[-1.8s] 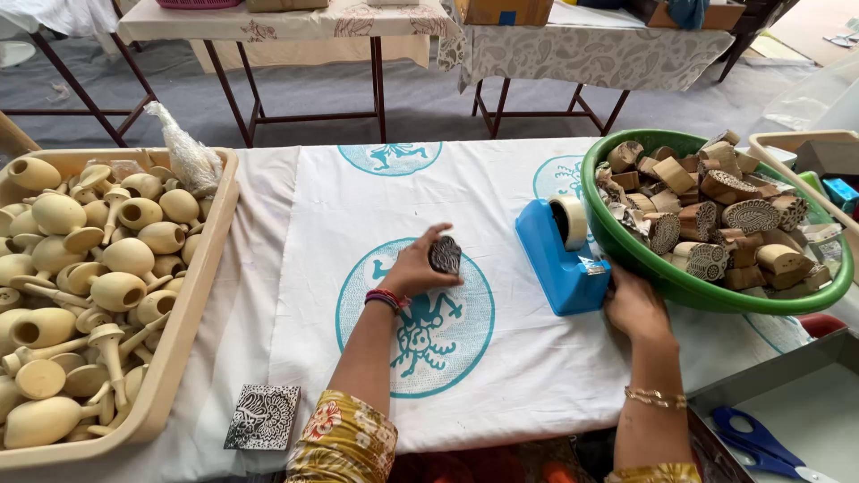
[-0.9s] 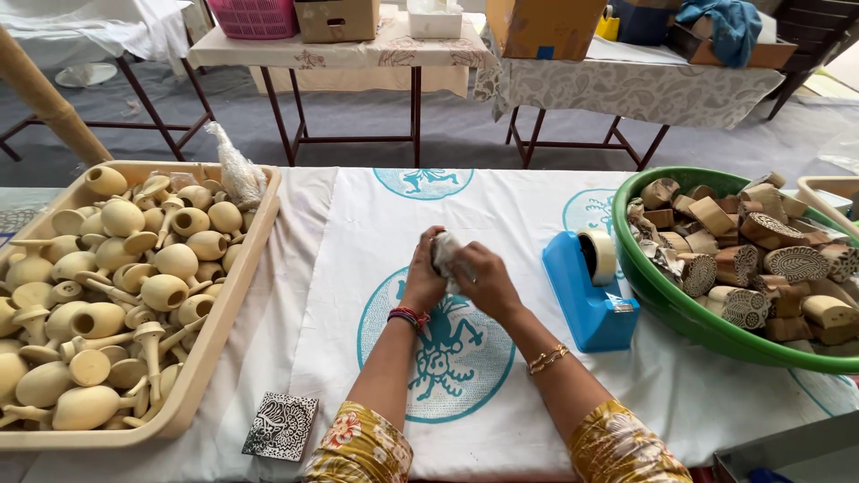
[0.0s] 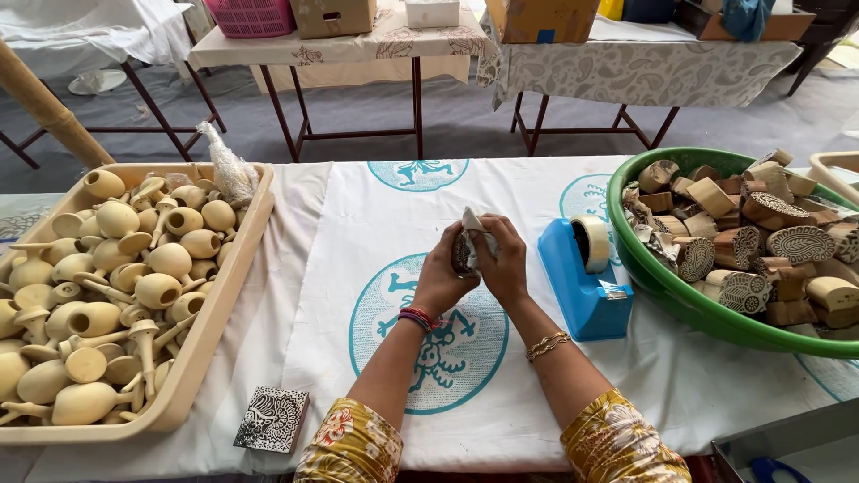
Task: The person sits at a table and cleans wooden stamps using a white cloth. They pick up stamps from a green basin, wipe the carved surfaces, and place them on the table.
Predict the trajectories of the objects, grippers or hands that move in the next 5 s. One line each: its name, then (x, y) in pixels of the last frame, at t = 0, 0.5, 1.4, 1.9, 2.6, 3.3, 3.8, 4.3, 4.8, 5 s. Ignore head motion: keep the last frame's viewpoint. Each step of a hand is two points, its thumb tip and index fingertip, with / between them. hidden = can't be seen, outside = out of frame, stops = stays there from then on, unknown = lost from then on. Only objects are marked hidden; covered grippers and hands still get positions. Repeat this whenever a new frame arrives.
dark carved oval wooden stamp: (462, 251) (465, 254) (437, 228) (431, 234) (437, 232) (433, 233) (435, 238) (415, 229) (424, 241) (438, 232)
small white wiping cloth: (475, 231) (476, 226) (442, 244) (448, 241) (447, 246) (460, 235) (457, 238) (425, 248) (437, 247) (439, 248)
left hand: (480, 277)/(465, 219) (481, 281)/(467, 224) (458, 257)/(436, 212) (459, 256)/(431, 211) (457, 258)/(437, 210) (419, 219)/(436, 220) (417, 223)/(435, 225) (392, 220)/(418, 223) (406, 224)/(429, 226) (421, 228)/(443, 229)
right hand: (473, 230)/(474, 223) (473, 228)/(478, 222) (439, 261)/(437, 241) (444, 253)/(448, 233) (442, 257)/(444, 238) (447, 250)/(454, 229) (439, 249)/(446, 229) (425, 268)/(420, 250) (440, 261)/(436, 239) (436, 264)/(431, 246)

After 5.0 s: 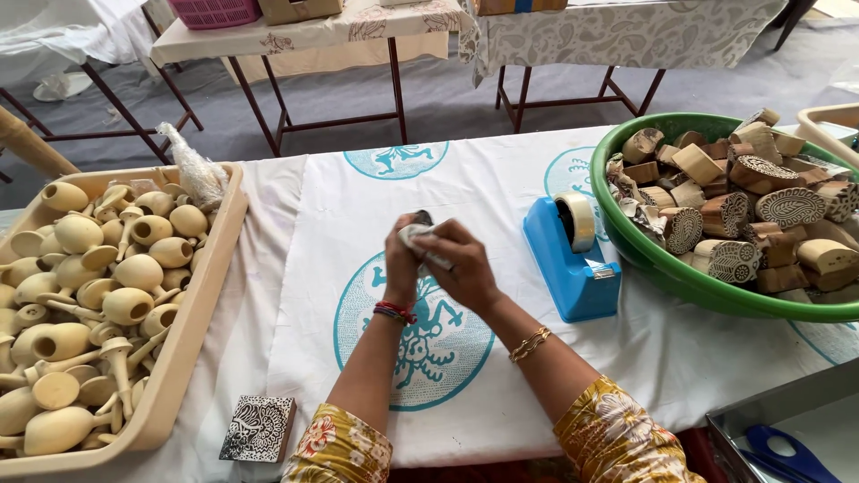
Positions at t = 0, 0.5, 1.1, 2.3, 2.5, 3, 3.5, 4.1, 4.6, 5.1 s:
dark carved oval wooden stamp: (420, 223) (391, 223) (423, 246) (423, 245) (398, 227) (403, 230) (421, 246) (421, 242) (435, 252) (420, 250)
small white wiping cloth: (420, 240) (397, 246) (436, 225) (441, 227) (407, 252) (415, 245) (438, 233) (437, 233) (445, 231) (425, 237)
left hand: (402, 220)/(425, 219) (366, 215)/(392, 218) (405, 219)/(429, 225) (408, 218)/(433, 224) (375, 216)/(400, 213) (381, 218)/(406, 217) (404, 219)/(428, 224) (403, 217)/(427, 221) (418, 220)/(440, 231) (409, 224)/(431, 226)
right hand: (419, 256)/(411, 239) (409, 275)/(390, 241) (435, 243)/(430, 214) (436, 241)/(432, 220) (404, 272)/(398, 254) (414, 263)/(409, 246) (431, 245)/(430, 228) (431, 246)/(428, 227) (440, 237)/(435, 220) (419, 254)/(413, 237)

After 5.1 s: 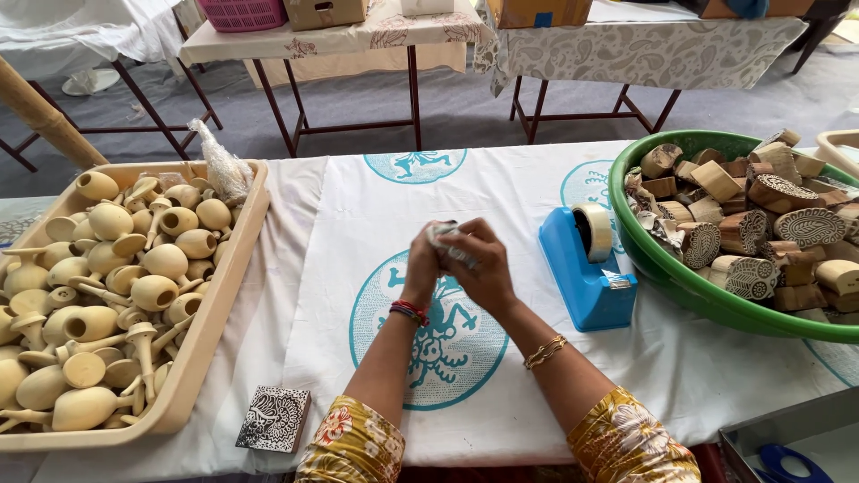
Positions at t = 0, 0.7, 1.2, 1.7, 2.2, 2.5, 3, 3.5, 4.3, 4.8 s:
dark carved oval wooden stamp: (440, 252) (452, 257) (448, 256) (427, 232) (425, 231) (445, 234) (438, 246) (442, 254) (448, 247) (433, 228)
small white wiping cloth: (447, 239) (460, 234) (456, 236) (438, 241) (446, 246) (466, 234) (454, 242) (453, 238) (474, 236) (464, 234)
left hand: (431, 226)/(452, 230) (439, 223)/(462, 230) (437, 227)/(459, 225) (412, 220)/(434, 213) (405, 219)/(424, 210) (432, 221)/(450, 213) (431, 226)/(449, 224) (434, 226)/(456, 224) (433, 223)/(451, 218) (429, 223)/(432, 212)
right hand: (441, 255)/(436, 239) (453, 242)/(451, 226) (449, 247)/(449, 232) (431, 263)/(429, 235) (432, 256)/(438, 234) (453, 236)/(458, 217) (447, 252)/(446, 242) (445, 249)/(449, 237) (464, 234)/(463, 223) (454, 238)/(455, 225)

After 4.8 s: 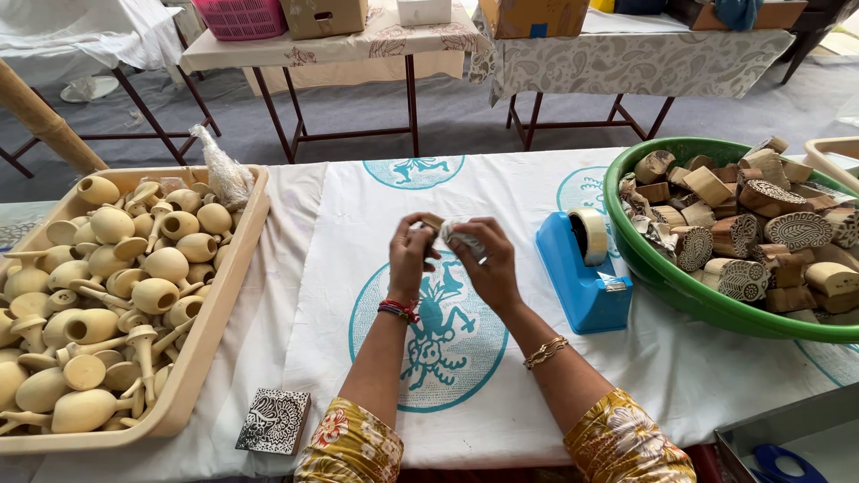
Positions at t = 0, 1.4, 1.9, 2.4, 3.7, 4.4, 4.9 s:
dark carved oval wooden stamp: (429, 232) (443, 246) (442, 251) (448, 253) (432, 240) (440, 252) (444, 247)
small white wiping cloth: (460, 237) (465, 248) (460, 246) (478, 244) (457, 245) (462, 247) (473, 247)
left hand: (426, 227)/(429, 217) (434, 226)/(442, 223) (434, 227)/(440, 226) (443, 228)/(445, 228) (432, 223)/(429, 223) (435, 229)/(442, 227) (425, 224)/(440, 233)

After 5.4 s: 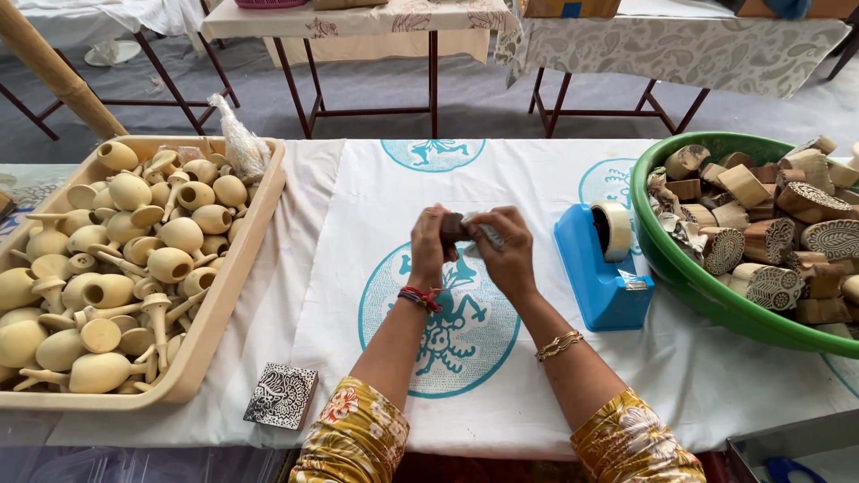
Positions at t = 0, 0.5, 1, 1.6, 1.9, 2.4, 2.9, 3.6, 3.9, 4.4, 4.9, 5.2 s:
dark carved oval wooden stamp: (454, 228) (444, 224) (466, 233) (456, 232) (469, 229) (457, 235) (440, 228) (445, 233) (442, 235) (451, 240) (446, 229) (436, 232)
small white wiping cloth: (483, 235) (474, 236) (497, 231) (489, 233) (499, 227) (487, 239) (475, 246) (473, 247) (473, 249) (476, 247) (481, 243) (472, 249)
left hand: (434, 205)/(449, 217) (427, 204)/(441, 215) (456, 214)/(467, 216) (445, 213)/(457, 214) (466, 224)/(463, 211) (449, 207)/(455, 199) (422, 203)/(440, 206) (431, 205)/(441, 209) (429, 210)/(441, 213) (440, 216)/(448, 219) (444, 210)/(441, 206) (428, 207)/(434, 210)
right hand: (472, 228)/(472, 223) (463, 231)/(463, 227) (486, 216)/(484, 213) (480, 218)/(477, 215) (492, 211)/(488, 210) (476, 222)/(476, 220) (458, 237)/(458, 235) (460, 232)/(458, 232) (456, 237)/(454, 236) (461, 228)/(460, 230) (471, 222)/(467, 222) (457, 235)/(454, 233)

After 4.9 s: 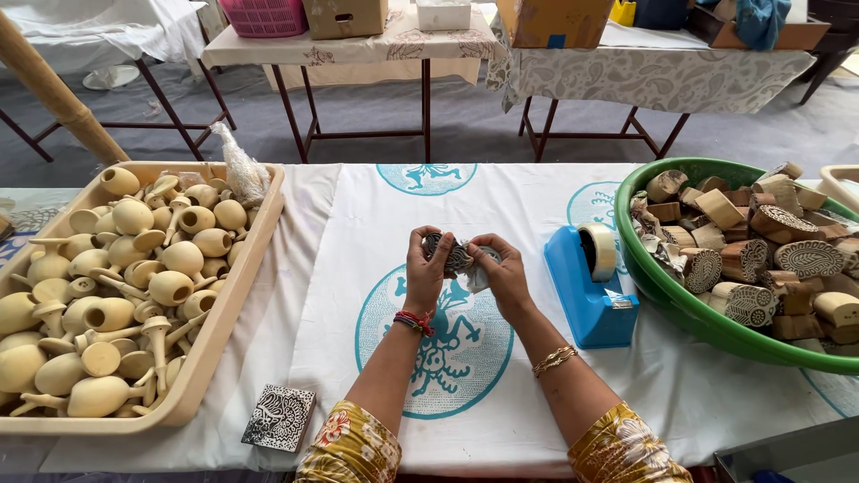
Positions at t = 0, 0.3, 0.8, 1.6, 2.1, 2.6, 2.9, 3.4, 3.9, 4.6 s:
small white wiping cloth: (482, 267) (472, 274) (473, 276) (476, 258) (483, 247) (488, 254) (471, 258) (477, 269) (469, 275) (469, 277)
left hand: (445, 235)/(442, 231) (429, 232)/(434, 234) (432, 236)/(435, 236) (437, 238)/(450, 225) (441, 236)/(457, 229) (451, 237)/(462, 236) (433, 232)/(449, 230) (438, 238)/(452, 244) (423, 237)/(439, 243) (424, 238)/(442, 243)
right hand: (471, 246)/(467, 247) (457, 259)/(454, 258) (458, 259)/(454, 260) (470, 246)/(467, 240) (471, 243)/(472, 235) (477, 243)/(477, 235) (465, 249)/(460, 246) (463, 254)/(462, 253) (457, 265)/(455, 258) (456, 262)/(455, 259)

